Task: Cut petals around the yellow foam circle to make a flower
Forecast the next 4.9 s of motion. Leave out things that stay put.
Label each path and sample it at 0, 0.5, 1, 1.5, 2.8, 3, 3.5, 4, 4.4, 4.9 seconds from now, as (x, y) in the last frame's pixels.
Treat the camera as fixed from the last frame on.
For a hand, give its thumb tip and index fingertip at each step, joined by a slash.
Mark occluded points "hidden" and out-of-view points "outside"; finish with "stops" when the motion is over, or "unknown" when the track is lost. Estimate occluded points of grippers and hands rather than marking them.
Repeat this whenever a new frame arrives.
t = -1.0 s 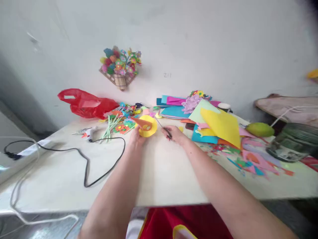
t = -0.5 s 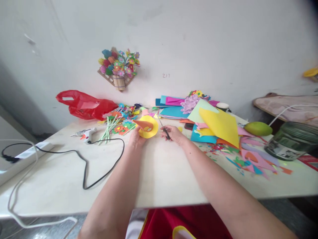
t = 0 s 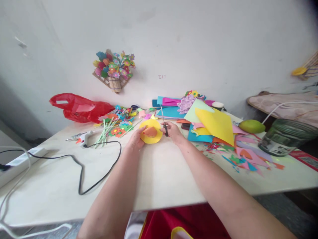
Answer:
yellow foam circle with orange cone: (151, 132) (149, 130) (147, 131) stops
black-handled scissors: (165, 126) (164, 126) (161, 130) (162, 130) (161, 132) (161, 132) (161, 132) (162, 131) stops
left hand: (147, 127)/(149, 125) (145, 125)/(147, 123) (143, 124)/(144, 124) stops
right hand: (160, 129)/(161, 124) (159, 131)/(160, 126) (158, 130)/(160, 135) (158, 131)/(161, 135) (156, 131)/(158, 134) (156, 131)/(158, 134) (156, 132)/(157, 134) (158, 133)/(159, 134) stops

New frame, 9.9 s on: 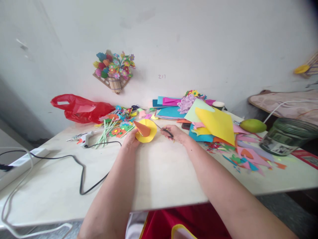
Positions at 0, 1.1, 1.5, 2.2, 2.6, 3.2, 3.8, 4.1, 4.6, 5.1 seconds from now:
yellow foam circle with orange cone: (146, 131) (149, 132) (153, 135) (150, 128) (144, 126) (145, 126) (148, 128) (150, 128) (148, 130) (148, 132)
black-handled scissors: (163, 130) (165, 126) (167, 124) (166, 125) (163, 127) (160, 131) (165, 127) (164, 126) (164, 127) (164, 130)
left hand: (141, 129)/(141, 125) (146, 128)/(148, 125) (150, 130)/(152, 128) (144, 125)/(147, 121) (138, 124)/(140, 120) (140, 124)/(142, 122) (144, 123)/(143, 121) (146, 124)/(145, 122) (142, 124)/(144, 123) (144, 126)/(144, 126)
right hand: (160, 132)/(161, 133) (159, 131)/(162, 126) (161, 128)/(164, 123) (160, 128)/(162, 124) (159, 126)/(161, 130) (155, 129)/(159, 134) (161, 124)/(163, 129) (160, 125)/(162, 128) (161, 129)/(162, 131) (161, 132)/(165, 135)

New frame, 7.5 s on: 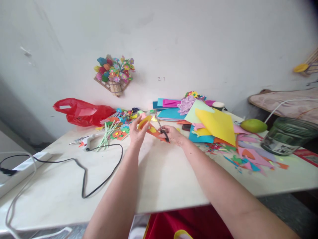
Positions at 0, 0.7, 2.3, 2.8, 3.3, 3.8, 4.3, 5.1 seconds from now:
black-handled scissors: (162, 131) (160, 132) (165, 128) (168, 125) (170, 124) (166, 133) (165, 138) (165, 138)
right hand: (158, 136)/(159, 131) (157, 138)/(158, 131) (159, 129)/(162, 127) (164, 122)/(163, 124) (165, 122)/(166, 124) (166, 135)/(168, 134) (158, 130)/(155, 130) (158, 130)/(157, 132)

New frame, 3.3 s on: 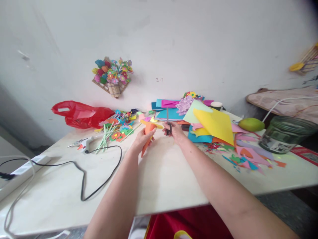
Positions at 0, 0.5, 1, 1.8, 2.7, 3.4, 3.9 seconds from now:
black-handled scissors: (168, 125) (164, 134) (163, 138) stops
right hand: (163, 123)/(164, 124) (165, 135)/(168, 135) (157, 130)/(154, 131) (157, 131)/(156, 133) (163, 124)/(162, 128) (156, 131)/(155, 133) (159, 127)/(158, 130)

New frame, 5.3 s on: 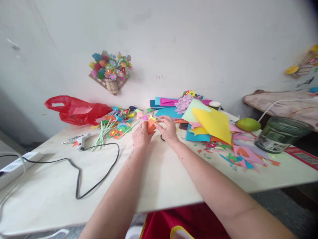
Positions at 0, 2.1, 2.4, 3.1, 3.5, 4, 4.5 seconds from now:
yellow foam circle with orange cone: (151, 125) (148, 126) (151, 123) (150, 130) (151, 131) (149, 128) (146, 125)
right hand: (155, 123)/(157, 122) (149, 130)/(150, 131) (151, 127)/(153, 128) (152, 134)/(153, 135) (152, 135)/(153, 136) (168, 125)/(166, 123) (170, 135)/(168, 133)

